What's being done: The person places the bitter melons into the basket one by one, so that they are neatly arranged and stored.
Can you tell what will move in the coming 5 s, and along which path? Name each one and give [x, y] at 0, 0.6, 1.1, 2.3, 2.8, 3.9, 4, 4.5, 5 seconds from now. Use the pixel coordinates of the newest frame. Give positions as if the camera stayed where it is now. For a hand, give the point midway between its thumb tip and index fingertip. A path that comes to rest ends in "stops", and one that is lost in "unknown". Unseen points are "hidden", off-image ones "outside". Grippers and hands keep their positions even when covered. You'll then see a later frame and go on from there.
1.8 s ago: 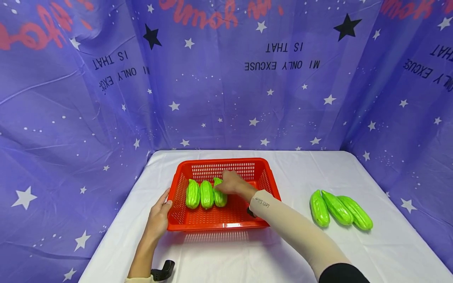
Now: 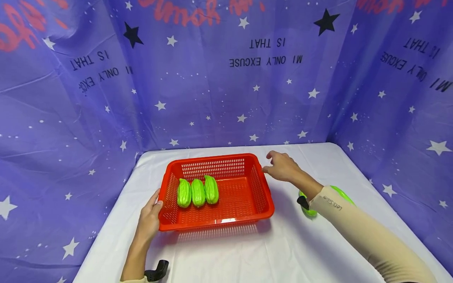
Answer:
green bitter melon: [307, 206] [307, 206] [307, 206] [308, 201] [304, 196] [279, 177] [277, 176] [260, 174] [245, 175]
right hand: [264, 165] [293, 179] [302, 190] [300, 195] [296, 190] [271, 170] [268, 169] [252, 167] [238, 170]

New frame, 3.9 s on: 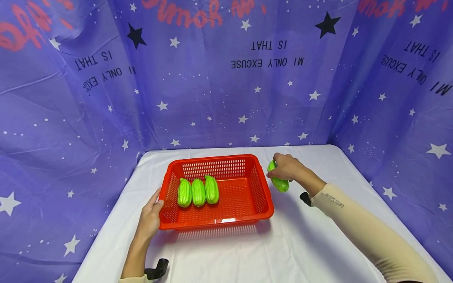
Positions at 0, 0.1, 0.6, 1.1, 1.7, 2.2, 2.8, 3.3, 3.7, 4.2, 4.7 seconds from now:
green bitter melon: [278, 177] [276, 176] [260, 174] [246, 175] [235, 181] [230, 187] [226, 189] stops
right hand: [271, 171] [268, 170] [253, 168] [238, 170] [229, 180] [224, 186] [220, 187] [220, 187] [220, 187] [225, 182] [244, 169]

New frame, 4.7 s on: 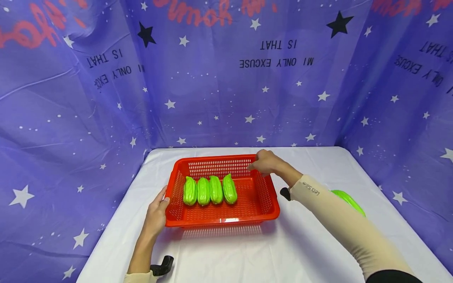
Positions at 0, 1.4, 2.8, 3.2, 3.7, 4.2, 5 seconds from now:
green bitter melon: [330, 201] [330, 201] [330, 201] [330, 204] [329, 204] [324, 196] [294, 172]
right hand: [250, 169] [291, 174] [325, 191] [322, 197] [321, 198] [316, 188] [285, 166]

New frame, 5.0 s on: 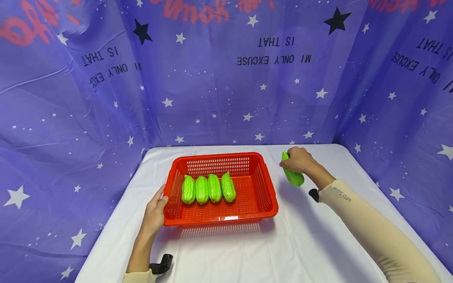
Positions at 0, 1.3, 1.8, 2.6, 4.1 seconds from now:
green bitter melon: [292, 170] [258, 171] [252, 174] [244, 183] [239, 186]
right hand: [284, 164] [249, 164] [243, 170] [235, 179] [232, 180]

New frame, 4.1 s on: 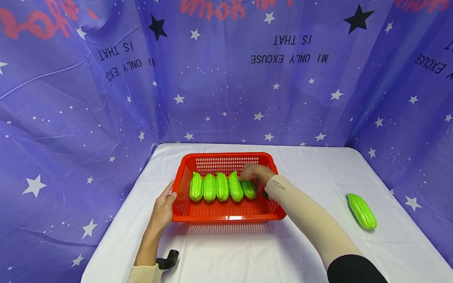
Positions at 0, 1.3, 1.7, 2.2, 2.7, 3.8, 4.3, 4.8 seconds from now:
right hand: [240, 180] [252, 173] [256, 172] [267, 166] [279, 169] [314, 179] [335, 186] [356, 192]

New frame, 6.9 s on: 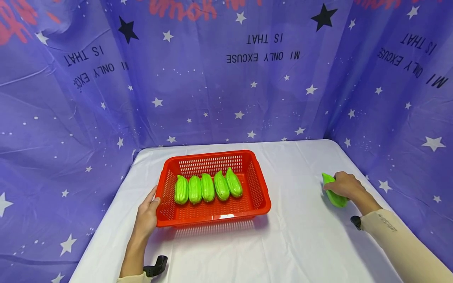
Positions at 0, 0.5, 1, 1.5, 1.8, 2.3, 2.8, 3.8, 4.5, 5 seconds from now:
green bitter melon: [335, 191] [312, 180] [290, 169] [274, 165] [264, 165] [254, 169] [247, 173] [245, 179] stops
right hand: [331, 188] [307, 176] [284, 163] [267, 160] [258, 161] [248, 167] [241, 173] [239, 180] stops

